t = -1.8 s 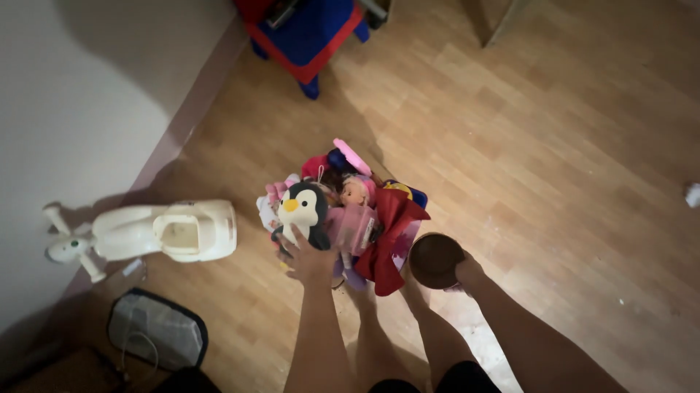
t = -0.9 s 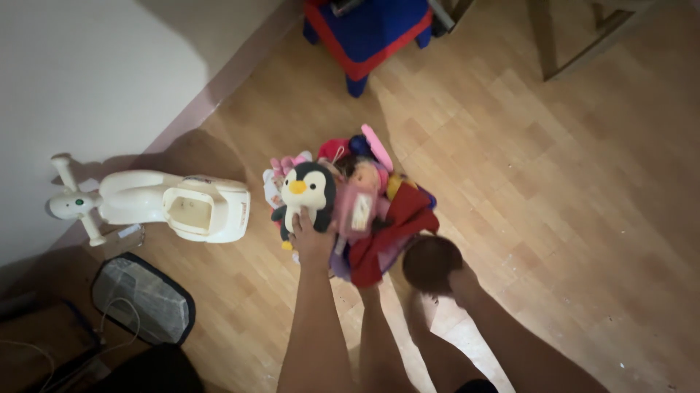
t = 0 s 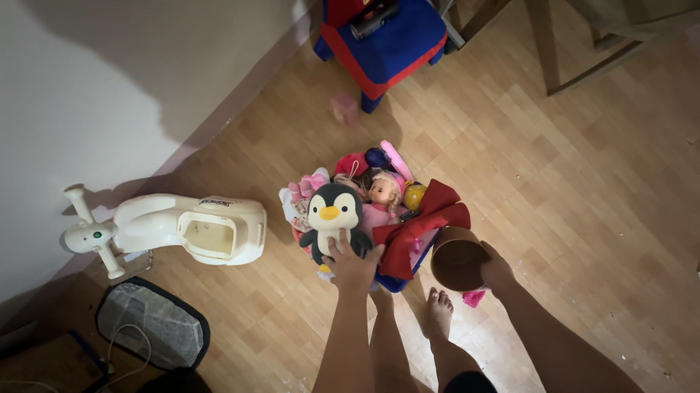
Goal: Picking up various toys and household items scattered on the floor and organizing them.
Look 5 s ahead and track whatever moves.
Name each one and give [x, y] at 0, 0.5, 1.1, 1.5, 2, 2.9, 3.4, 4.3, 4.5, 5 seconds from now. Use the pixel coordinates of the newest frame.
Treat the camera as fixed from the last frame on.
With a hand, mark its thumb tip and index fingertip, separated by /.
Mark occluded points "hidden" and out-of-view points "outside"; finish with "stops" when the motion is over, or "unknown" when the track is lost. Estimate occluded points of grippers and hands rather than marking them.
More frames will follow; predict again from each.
cardboard box full of toys: [374, 218] [371, 223] [328, 173] [265, 116] [270, 117] [258, 126] [265, 118] stops
brown plastic pot: [459, 261] [458, 264] [411, 208] [339, 141] [358, 129] [223, 44] [215, 51] [224, 39] stops
translucent pink container: [343, 107] [343, 107] [343, 107] [343, 107] [343, 107] [343, 107] [343, 107] [343, 107] [343, 107] [318, 75]
left hand: [384, 249]/[341, 228] [394, 258]/[339, 231] [341, 196]/[293, 175] [276, 133]/[230, 116] [259, 126]/[215, 114] [234, 113]/[207, 121] [239, 128]/[196, 129] [280, 46]/[269, 33] [313, 48]/[298, 41] [343, 62]/[332, 64]
right hand: [485, 264]/[481, 241] [484, 269]/[481, 247] [430, 202]/[425, 194] [356, 138]/[352, 130] [375, 130]/[377, 113] [239, 42]/[248, 28] [247, 59]/[227, 18] [295, 55]/[310, 42] [326, 47]/[333, 42] [317, 37]/[317, 31]

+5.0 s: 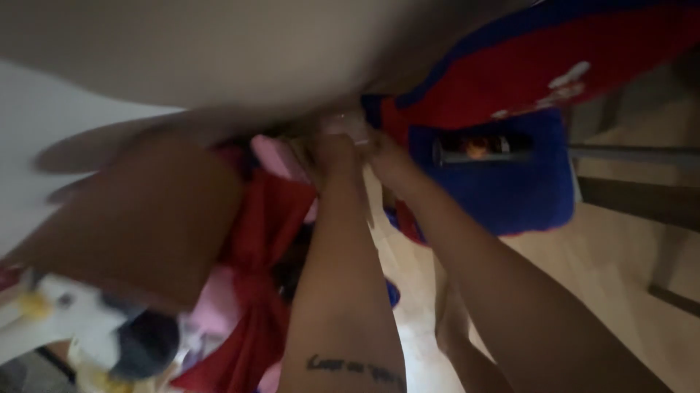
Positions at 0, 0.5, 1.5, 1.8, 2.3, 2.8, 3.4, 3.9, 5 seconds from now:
translucent pink container: [343, 129] [338, 148] [395, 200] [408, 229] outside [110, 290] [110, 290] hidden hidden
black body spray can: [481, 147] [481, 147] [472, 170] [450, 195] [276, 281] [256, 293] hidden hidden hidden
left hand: [384, 176]/[367, 168] [372, 168]/[360, 159] [416, 187]/[378, 157] [424, 253]/[361, 224] outside [122, 322]/[76, 294] unknown
right hand: [359, 154]/[361, 135] [354, 147]/[359, 136] [470, 192]/[475, 150] [438, 220]/[461, 200] [228, 300]/[278, 272] [201, 304]/[255, 280] unknown

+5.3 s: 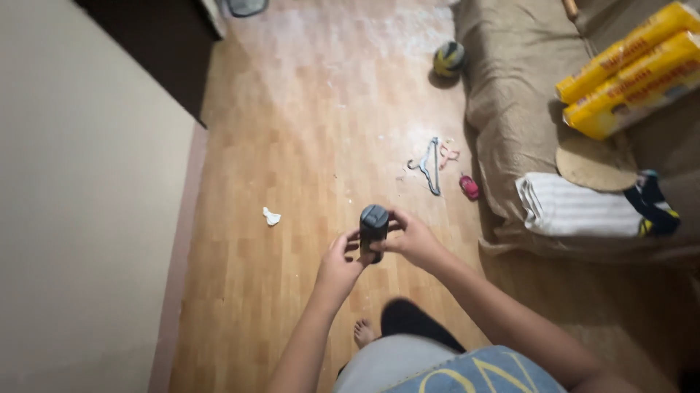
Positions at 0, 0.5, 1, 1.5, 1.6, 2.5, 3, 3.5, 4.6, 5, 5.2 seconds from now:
black body spray can: [373, 233] [398, 133] [401, 11] outside outside outside outside outside stops
left hand: [372, 253]/[360, 229] [404, 134]/[394, 124] [408, 2]/[397, 1] outside outside outside outside outside outside outside outside
right hand: [375, 252]/[378, 221] [402, 140]/[403, 124] [413, 6]/[409, 6] outside outside outside outside outside outside outside outside

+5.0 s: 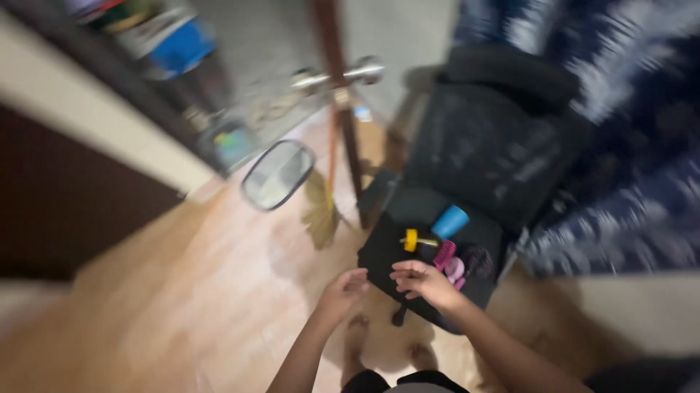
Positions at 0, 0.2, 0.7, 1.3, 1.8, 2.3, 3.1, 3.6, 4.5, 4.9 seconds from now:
left hand: [366, 287]/[365, 272] [354, 331]/[349, 315] outside outside outside outside outside outside outside outside
right hand: [401, 280]/[395, 267] [395, 300]/[386, 288] outside outside outside outside outside outside outside outside

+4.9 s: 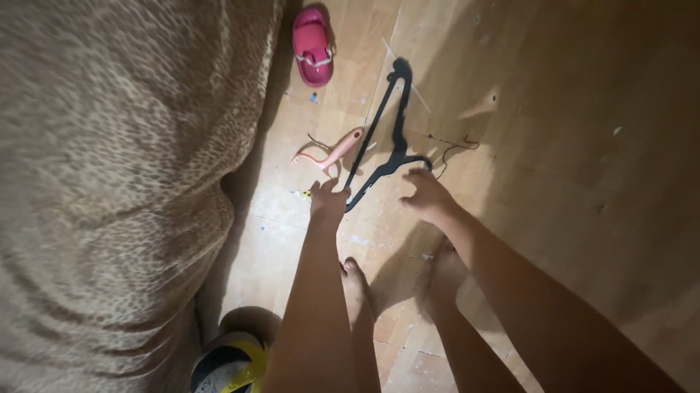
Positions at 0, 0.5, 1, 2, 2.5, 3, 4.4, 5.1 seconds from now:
black clothes hanger: [387, 142] [397, 143] [424, 149] [460, 182] [490, 173] [496, 172] [471, 141] hidden
light pink Y-shaped plastic toy: [334, 156] [343, 163] [326, 170] [421, 194] [431, 174] [439, 161] [429, 124] hidden
small pink sandal: [313, 47] [313, 47] [313, 47] [313, 47] [313, 47] [313, 47] [342, 68] outside
left hand: [349, 189]/[333, 180] [375, 199]/[358, 183] [334, 201]/[330, 195] [399, 209]/[406, 194] [336, 193]/[332, 169] [366, 188]/[355, 167] [331, 74]/[333, 74] outside
right hand: [401, 200]/[403, 179] [416, 181]/[419, 163] [448, 180]/[451, 170] [412, 213]/[426, 204] [422, 189]/[437, 193] [427, 179]/[441, 187] [407, 153]/[419, 158] unknown

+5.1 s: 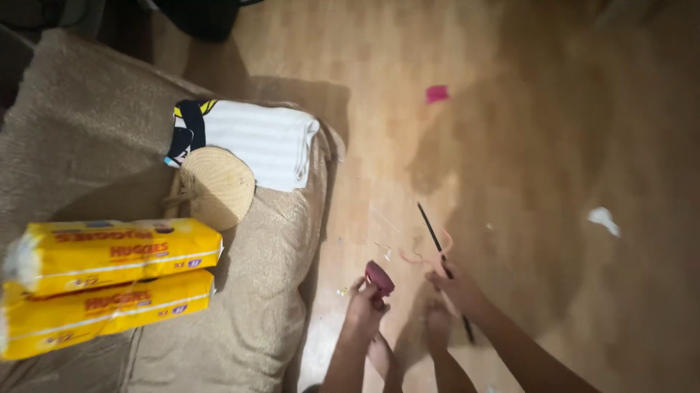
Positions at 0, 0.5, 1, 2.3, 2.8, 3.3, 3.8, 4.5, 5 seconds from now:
black clothes hanger: [444, 267] [479, 303] [526, 389] outside outside outside outside outside outside
light pink Y-shaped plastic toy: [432, 260] [456, 335] outside outside outside outside outside outside outside
small pink sandal: [378, 281] [395, 368] outside outside outside outside outside outside outside
left hand: [374, 286]/[364, 278] [369, 354]/[383, 343] outside outside outside outside outside outside outside
right hand: [430, 275]/[434, 276] [455, 355]/[454, 358] outside outside outside outside outside outside outside

